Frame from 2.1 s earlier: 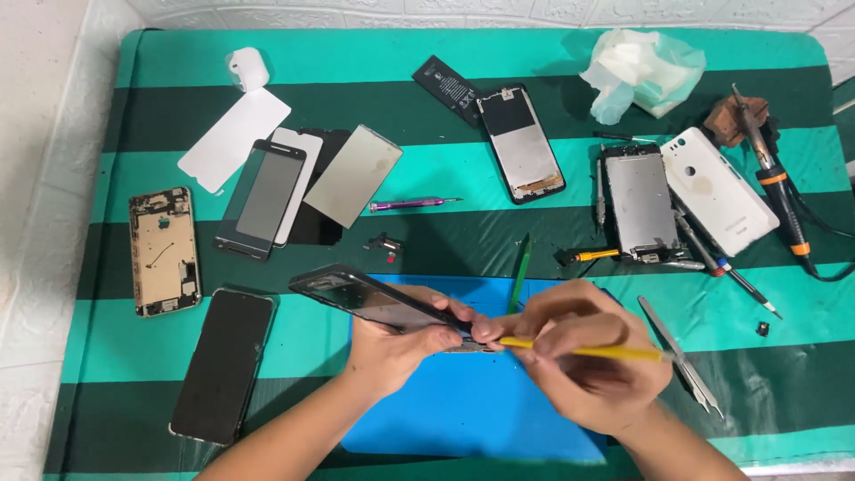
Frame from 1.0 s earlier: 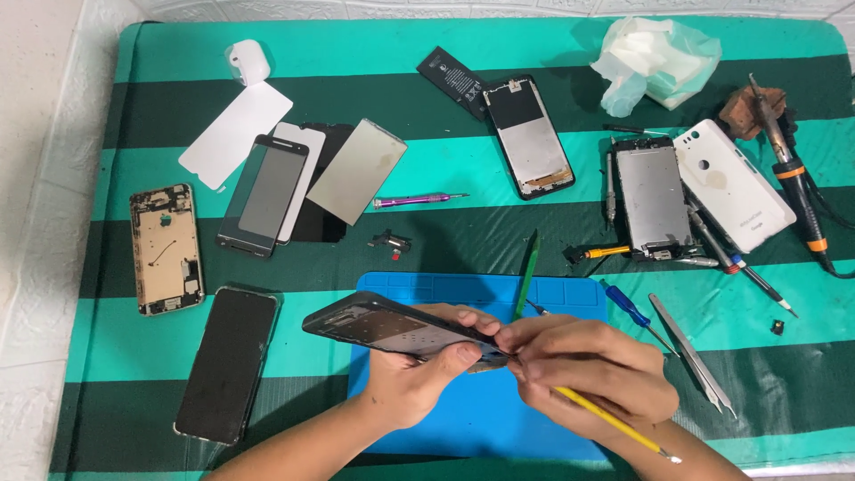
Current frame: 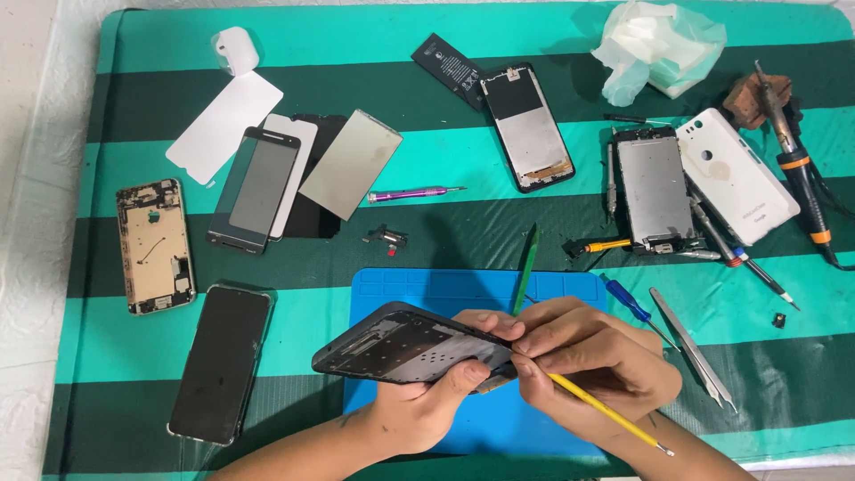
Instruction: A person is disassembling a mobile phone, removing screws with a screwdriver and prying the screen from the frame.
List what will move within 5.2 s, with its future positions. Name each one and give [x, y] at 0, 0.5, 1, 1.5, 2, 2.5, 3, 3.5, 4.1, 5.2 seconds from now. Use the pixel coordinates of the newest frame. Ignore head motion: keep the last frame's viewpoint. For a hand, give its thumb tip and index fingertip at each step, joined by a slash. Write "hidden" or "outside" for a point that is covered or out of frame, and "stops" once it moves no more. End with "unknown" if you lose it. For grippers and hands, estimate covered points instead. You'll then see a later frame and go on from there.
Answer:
black phone body: [412, 346] [411, 342] [411, 320] [419, 315] [402, 358] [409, 385] [411, 394] [412, 392] [416, 393] [415, 398]
long yellow pry tool: [592, 401] [592, 398] [615, 372] [622, 369] [602, 421] [582, 424] [576, 425] [574, 424] stops
left hand: [474, 365]/[492, 323] [473, 362]/[489, 317] [464, 339]/[470, 293] [469, 336]/[476, 293] [478, 357]/[493, 331] [490, 366]/[495, 339] [488, 373]/[493, 345] [489, 368]/[492, 339] [488, 361]/[490, 340] [485, 368]/[492, 349]
right hand: [512, 366]/[538, 360] [508, 357]/[536, 358] [536, 356]/[534, 346] [536, 340]/[528, 333] [518, 408]/[527, 378] [500, 406]/[523, 382] [500, 404]/[524, 375] [499, 396]/[522, 375] [497, 389]/[518, 378] [499, 405]/[519, 385]

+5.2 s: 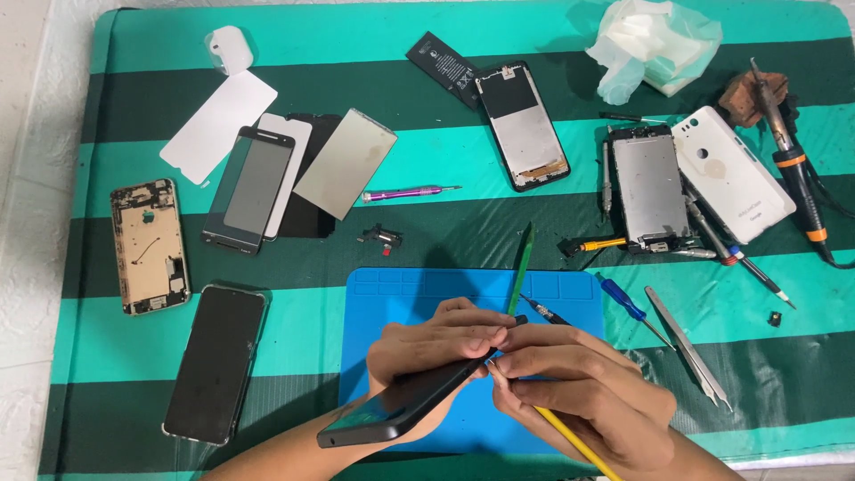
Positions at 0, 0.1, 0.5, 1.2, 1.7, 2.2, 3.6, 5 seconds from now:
black phone body: [409, 398] [409, 398] [410, 398] [410, 397] [410, 398] [410, 394] [420, 376] [420, 364]
long yellow pry tool: [561, 428] [561, 428] [562, 428] [561, 428] [551, 429] [545, 426] [550, 410] [559, 404]
left hand: [479, 368]/[486, 349] [479, 369]/[486, 347] [483, 367]/[486, 348] [484, 367]/[485, 348] [487, 367]/[488, 342] [489, 367]/[487, 341] [490, 350]/[491, 324] [482, 346]/[487, 314]
right hand: [493, 405]/[511, 385] [493, 405]/[511, 385] [490, 400]/[512, 386] [489, 397]/[515, 387] [487, 399]/[508, 387] [486, 390]/[505, 382] [491, 359]/[516, 365] [494, 348]/[517, 356]

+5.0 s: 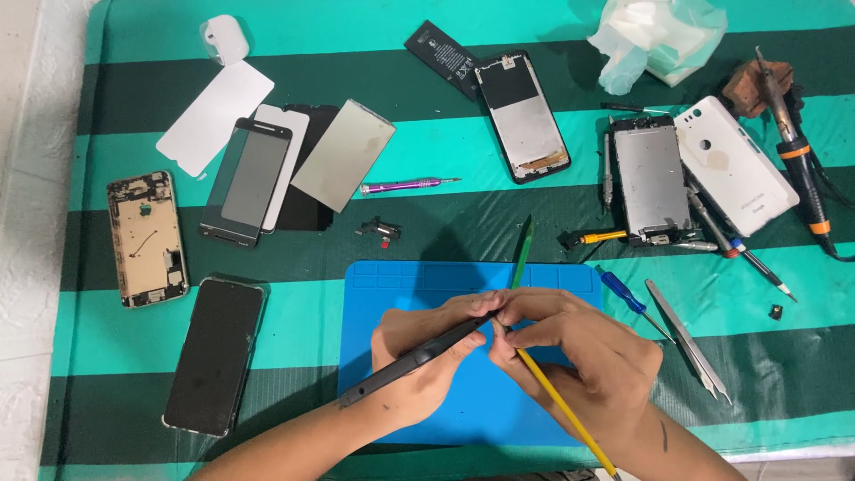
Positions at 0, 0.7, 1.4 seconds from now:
black phone body: [417, 357] [405, 374] [416, 366]
long yellow pry tool: [556, 397] [540, 408] [568, 401]
right hand: [491, 341]/[514, 349] [480, 354]/[501, 348] [489, 342]/[521, 357]

